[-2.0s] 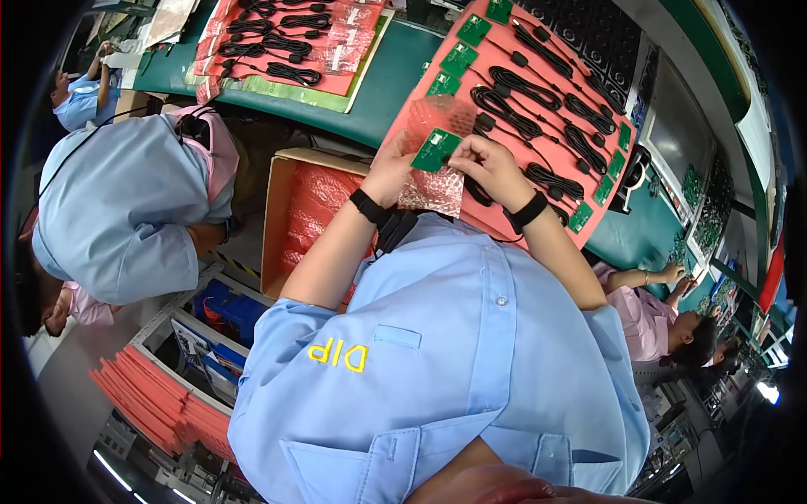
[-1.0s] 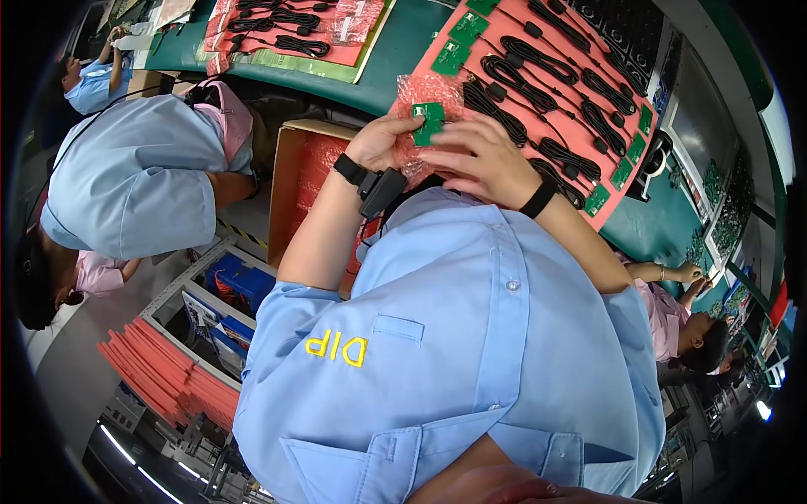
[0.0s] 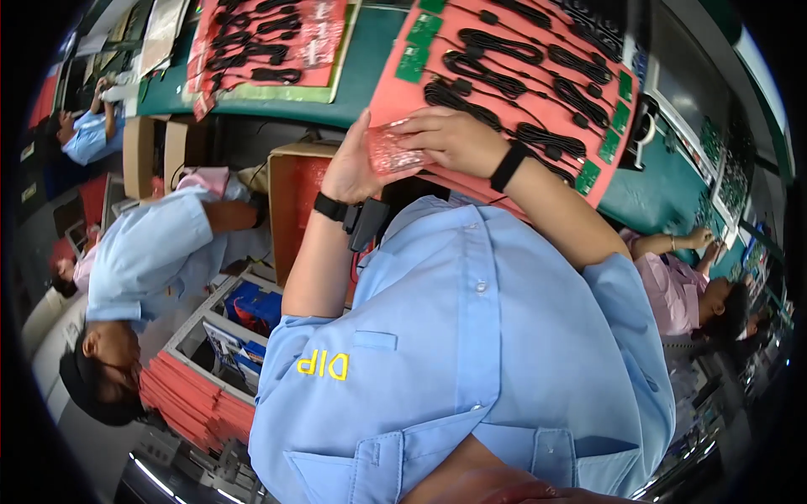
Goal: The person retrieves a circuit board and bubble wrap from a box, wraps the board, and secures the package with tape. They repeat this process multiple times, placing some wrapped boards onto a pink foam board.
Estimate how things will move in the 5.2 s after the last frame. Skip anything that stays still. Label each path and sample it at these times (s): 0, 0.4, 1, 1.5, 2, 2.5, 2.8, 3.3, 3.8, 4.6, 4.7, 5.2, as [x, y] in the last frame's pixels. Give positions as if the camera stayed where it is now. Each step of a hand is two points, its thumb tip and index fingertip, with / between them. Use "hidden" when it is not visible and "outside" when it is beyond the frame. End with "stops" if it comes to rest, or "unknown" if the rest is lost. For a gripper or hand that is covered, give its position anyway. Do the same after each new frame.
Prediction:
green circuit board with black cable: [396, 149] [359, 125] [332, 137] [396, 143] [376, 166] [397, 166] [387, 149] [387, 149] hidden hidden hidden hidden
green circuit board with black cable: [412, 63] [412, 63] [412, 63] [412, 63] [412, 63] [412, 63] [412, 63] [409, 78] [412, 124] [387, 101] [384, 105] [378, 102]
pink bubble wrap bag: [396, 149] [363, 124] [335, 136] [397, 148] [359, 178] [374, 179] [363, 154] stops
pink bubble wrap bag: hidden hidden hidden hidden hidden hidden hidden [295, 198] [399, 106] [395, 105] [394, 104] [390, 91]
strip of white tape: hidden hidden [596, 141] [434, 158] [380, 163] [397, 168] [385, 149] [385, 149] hidden hidden hidden hidden
left hand: [381, 128]/[402, 123] [336, 124]/[343, 116] [315, 135]/[323, 128] [393, 140]/[399, 126] [394, 148]/[398, 135] [423, 162]/[406, 151] [352, 181]/[339, 189] [305, 204]/[304, 212] [377, 109]/[383, 90] stops
right hand: [416, 145]/[398, 142] [624, 129]/[621, 127] [584, 150]/[582, 151] [445, 143]/[441, 107] [425, 166]/[403, 122] [443, 133]/[437, 120] [442, 103]/[439, 88] [441, 84]/[452, 76] [442, 118]/[444, 108] [429, 109]/[424, 99] [427, 111]/[421, 101] [409, 132]/[403, 115]

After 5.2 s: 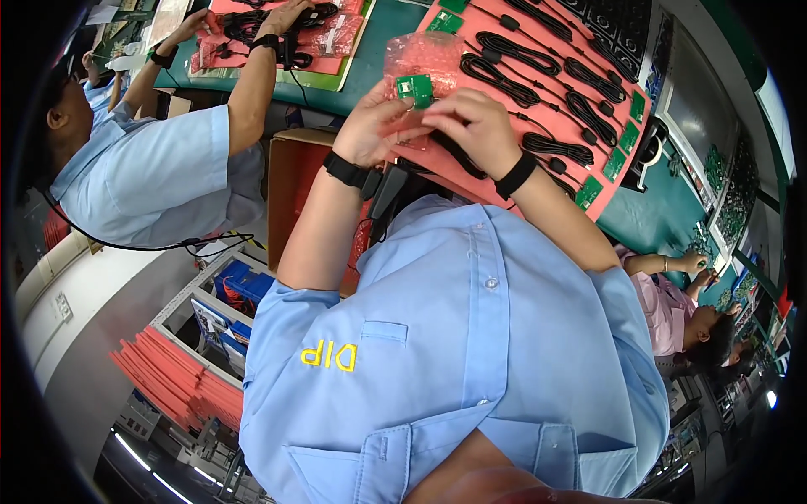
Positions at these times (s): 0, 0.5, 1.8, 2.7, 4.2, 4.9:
green circuit board with black cable: [414, 91] [421, 96] [375, 78] [443, 104] [426, 73] [426, 73]
green circuit board with black cable: [444, 24] [444, 24] [444, 24] [444, 24] [444, 24] [474, 41]
pink bubble wrap bag: [422, 82] [426, 89] [373, 78] [442, 103] [426, 73] [426, 73]
strip of white tape: hidden hidden [628, 152] [450, 126] [428, 78] [428, 78]
left hand: [410, 95]/[418, 78] [409, 107]/[417, 94] [351, 74]/[355, 69] [433, 117]/[434, 97] [373, 176]/[362, 191] [347, 131]/[340, 117]
right hand: [434, 125]/[432, 108] [439, 74]/[450, 53] [625, 158]/[617, 157] [453, 122]/[472, 81] [525, 70]/[524, 47] [498, 64]/[505, 63]

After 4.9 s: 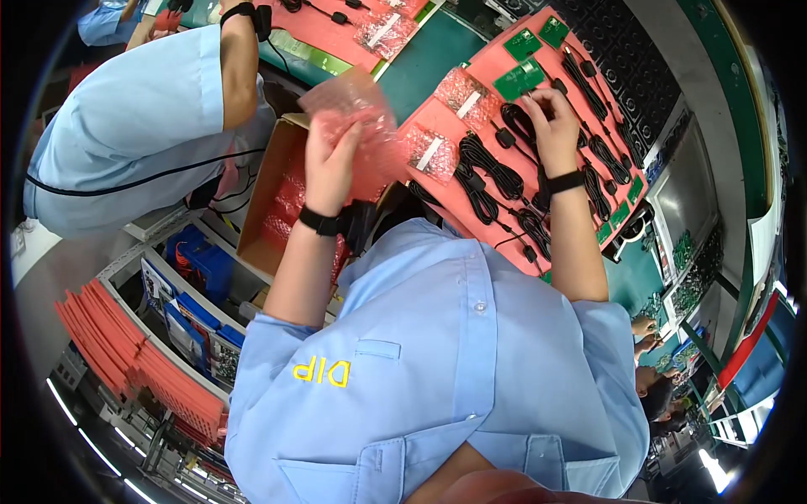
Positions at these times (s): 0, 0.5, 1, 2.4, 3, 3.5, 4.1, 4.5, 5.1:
green circuit board with black cable: [518, 79] [475, 124] [470, 123] [471, 129] [474, 128] [475, 156] [475, 146] [427, 93] [413, 89]
pink bubble wrap bag: [357, 123] [460, 105] [463, 125] [471, 103] [469, 119] [474, 153] [473, 145] [429, 93] [414, 89]
left hand: [360, 127]/[356, 110] [453, 98]/[469, 101] [456, 98]/[475, 104] [445, 117]/[458, 114] [452, 115]/[469, 116] [451, 136]/[466, 117] [456, 124]/[450, 126] [422, 86]/[421, 62] [405, 80]/[411, 73]
right hand: [525, 105]/[531, 106] [499, 137]/[503, 132] [490, 132]/[493, 129] [446, 179]/[437, 156] [471, 168]/[477, 127] [483, 141]/[480, 134] [494, 148]/[482, 146] [639, 235]/[636, 228] [577, 217]/[573, 216]

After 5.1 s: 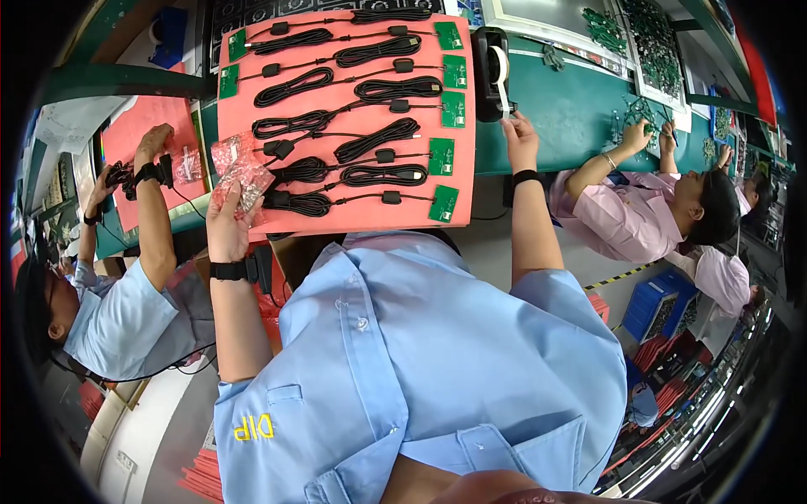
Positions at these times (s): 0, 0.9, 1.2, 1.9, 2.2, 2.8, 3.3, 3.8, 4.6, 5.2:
green circuit board with black cable: [245, 186] [280, 186] [276, 188] [262, 164] [262, 164] [262, 164] hidden hidden hidden hidden
green circuit board with black cable: [228, 82] [228, 82] [228, 82] [228, 82] [264, 95] [246, 163] [239, 162] [251, 179] [244, 173] [268, 172]
pink bubble wrap bag: [245, 186] [282, 185] [278, 186] [257, 158] stops
pink bubble wrap bag: hidden hidden hidden hidden hidden [243, 222] [279, 159] [281, 167] [269, 162] [281, 169]
strip of white tape: [506, 107] [281, 186] [280, 183] [257, 155] stops
left hand: [237, 186]/[239, 176] [292, 193]/[293, 170] [303, 187]/[302, 168] [305, 274]/[297, 273] [313, 259]/[313, 268] [253, 231]/[245, 225] [262, 158]/[266, 146] [267, 162]/[279, 148] [271, 179]/[270, 153] [266, 158]/[275, 144]
right hand: [508, 122]/[506, 125] [312, 185]/[298, 136] [314, 183]/[269, 162] [324, 55]/[327, 39] [341, 46]/[347, 35] [354, 109]/[341, 104] [318, 134]/[308, 128] [311, 151]/[300, 146] [281, 136]/[277, 121] [311, 151]/[290, 158]

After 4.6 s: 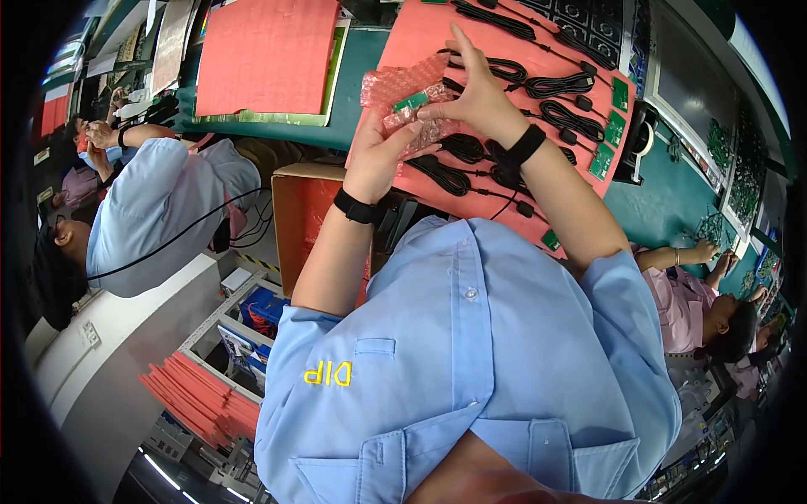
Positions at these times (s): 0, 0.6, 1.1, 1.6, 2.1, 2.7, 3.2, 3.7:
green circuit board with black cable: [411, 103] [427, 114] [380, 81] [361, 95] [405, 115] [404, 122] [412, 133] [387, 142]
pink bubble wrap bag: [410, 103] [418, 116] [374, 81] [357, 95] [415, 106] [425, 108] [436, 118] [427, 116]
strip of white tape: hidden hidden [617, 148] [603, 150] [606, 167] [436, 129] [437, 126] hidden
left hand: [410, 120]/[415, 95] [406, 98]/[416, 89] [368, 85]/[367, 70] [351, 98]/[354, 88] [418, 115]/[415, 95] [428, 124]/[425, 107] [430, 105]/[434, 102] [415, 103]/[426, 101]
right hand: [430, 85]/[433, 70] [456, 113]/[435, 110] [623, 146]/[618, 151] [599, 164]/[600, 164] [610, 169]/[608, 163] [438, 130]/[460, 89] [449, 139]/[443, 125] [446, 133]/[437, 123]

